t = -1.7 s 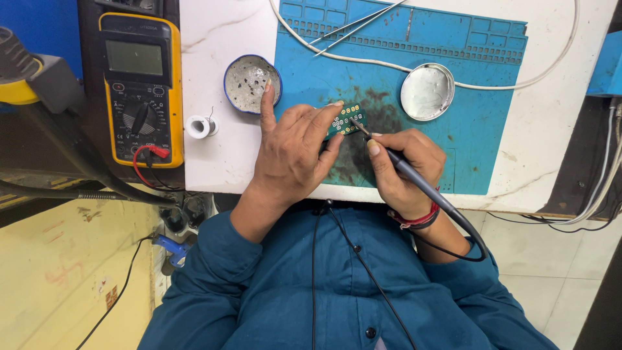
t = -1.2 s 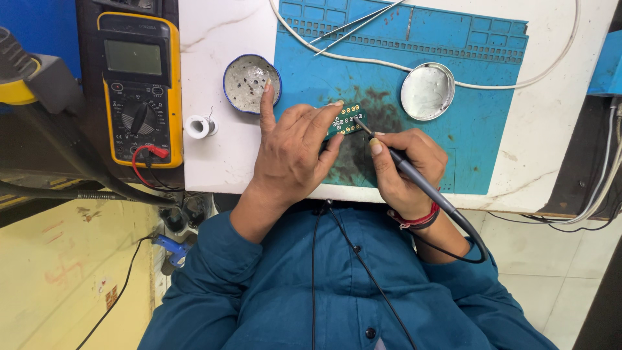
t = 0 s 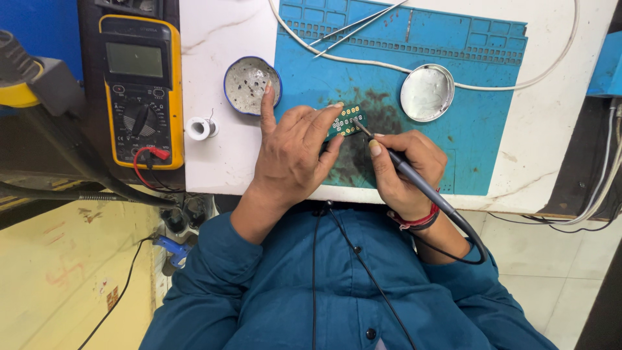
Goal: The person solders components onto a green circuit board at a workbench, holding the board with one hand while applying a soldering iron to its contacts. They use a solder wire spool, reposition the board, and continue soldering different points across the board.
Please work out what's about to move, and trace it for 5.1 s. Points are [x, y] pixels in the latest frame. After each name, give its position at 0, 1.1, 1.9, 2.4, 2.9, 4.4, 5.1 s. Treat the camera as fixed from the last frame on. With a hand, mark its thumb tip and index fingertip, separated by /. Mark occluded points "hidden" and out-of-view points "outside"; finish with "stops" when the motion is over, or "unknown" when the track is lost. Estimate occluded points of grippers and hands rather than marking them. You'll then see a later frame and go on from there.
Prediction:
gray soldering iron: [406, 169] [404, 171] [405, 169] [404, 171] [403, 171] [395, 170] [391, 171]
right hand: [373, 142]/[378, 139] [372, 144]/[378, 142] [372, 143]/[377, 140] [370, 145]/[376, 141] [371, 144]/[376, 142] [357, 150]/[365, 139] [356, 152]/[362, 139]

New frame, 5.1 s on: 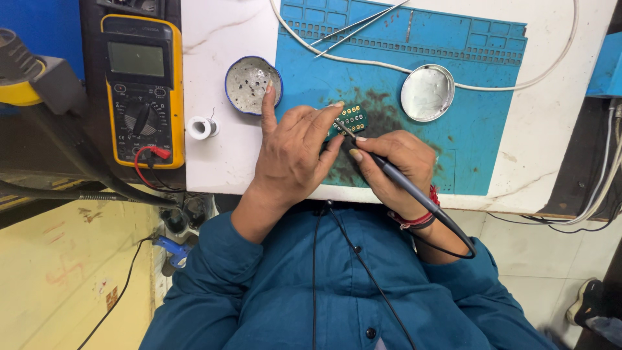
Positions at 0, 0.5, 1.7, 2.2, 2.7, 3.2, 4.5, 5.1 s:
gray soldering iron: [392, 171] [393, 169] [393, 171] [404, 176] [409, 171] stops
right hand: [356, 152]/[362, 139] [358, 150]/[364, 138] [361, 151]/[365, 141] [373, 145]/[379, 142] [379, 147]/[386, 139] stops

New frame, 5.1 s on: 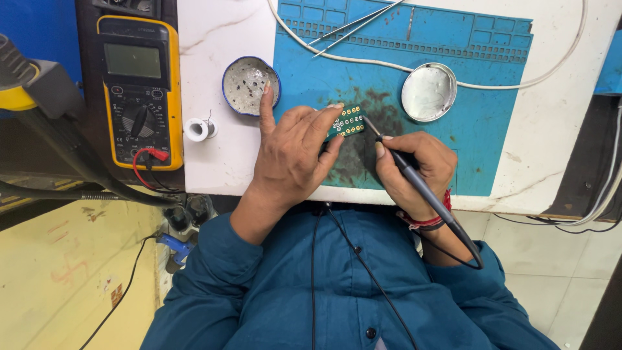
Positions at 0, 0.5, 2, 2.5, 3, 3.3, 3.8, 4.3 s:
gray soldering iron: [411, 175] [412, 177] [407, 176] [407, 176] [414, 175] [407, 171] [394, 171] [392, 172]
right hand: [380, 147]/[388, 141] [379, 148]/[388, 144] [376, 147]/[384, 141] [378, 148]/[384, 143] [385, 143]/[394, 138] [375, 144]/[383, 138] [360, 147]/[367, 141] [358, 149]/[364, 142]

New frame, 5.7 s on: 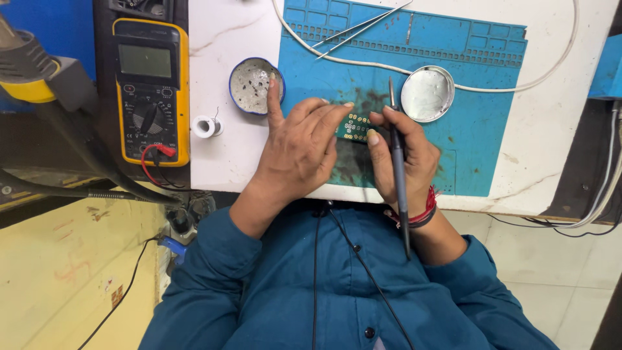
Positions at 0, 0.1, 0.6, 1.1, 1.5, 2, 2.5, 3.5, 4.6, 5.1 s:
green circuit board: [353, 127] [351, 126] [350, 122] [350, 120] [343, 115] stops
gray soldering iron: [398, 158] [397, 157] [379, 150] [374, 153] [371, 159] [374, 157] [374, 158] [410, 161] [404, 163] [402, 169]
metal tweezers: [362, 28] [362, 28] [363, 20] [373, 12] [291, 138] [229, 101] [228, 103] [295, 118] [303, 117] [304, 118]
solder wire spool: [205, 126] [205, 126] [205, 126] [205, 126] [205, 126] [202, 118] [200, 109] [220, 128] stops
left hand: [332, 139]/[347, 102] [327, 129]/[346, 94] [337, 37]/[338, 32] [348, 46]/[340, 35] [301, 137]/[300, 122] [254, 92]/[246, 76] [251, 92]/[245, 80] [320, 122]/[315, 113] [324, 121]/[321, 111] [324, 120]/[322, 110]
right hand: [375, 133]/[387, 110] [373, 132]/[387, 108] [349, 141]/[373, 105] [340, 144]/[368, 108] [336, 148]/[359, 115] [339, 148]/[361, 117] [339, 148]/[361, 117] [386, 138]/[388, 130] [374, 139]/[385, 126] [372, 147]/[377, 145]

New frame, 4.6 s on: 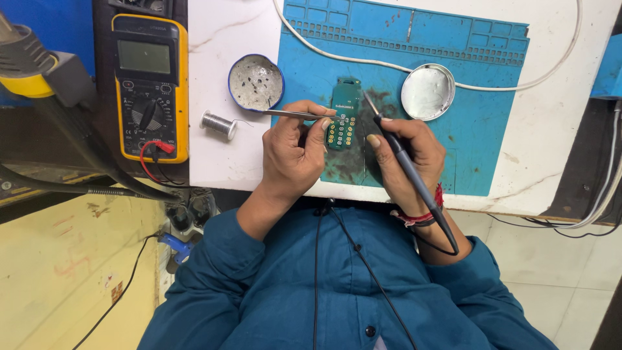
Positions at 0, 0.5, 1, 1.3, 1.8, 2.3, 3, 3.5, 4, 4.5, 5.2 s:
right hand: [374, 137]/[385, 124] [372, 145]/[377, 143] stops

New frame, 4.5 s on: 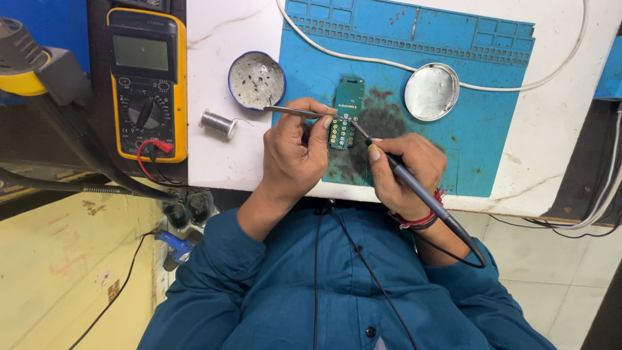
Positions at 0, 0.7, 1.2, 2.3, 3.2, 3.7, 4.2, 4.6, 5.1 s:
right hand: [372, 145]/[378, 144] [371, 146]/[377, 145] [372, 145]/[379, 145] [372, 145]/[379, 145] [371, 146]/[377, 144] [371, 145]/[377, 143] [369, 155]/[376, 155] [368, 158]/[373, 159] [372, 154]/[376, 152]

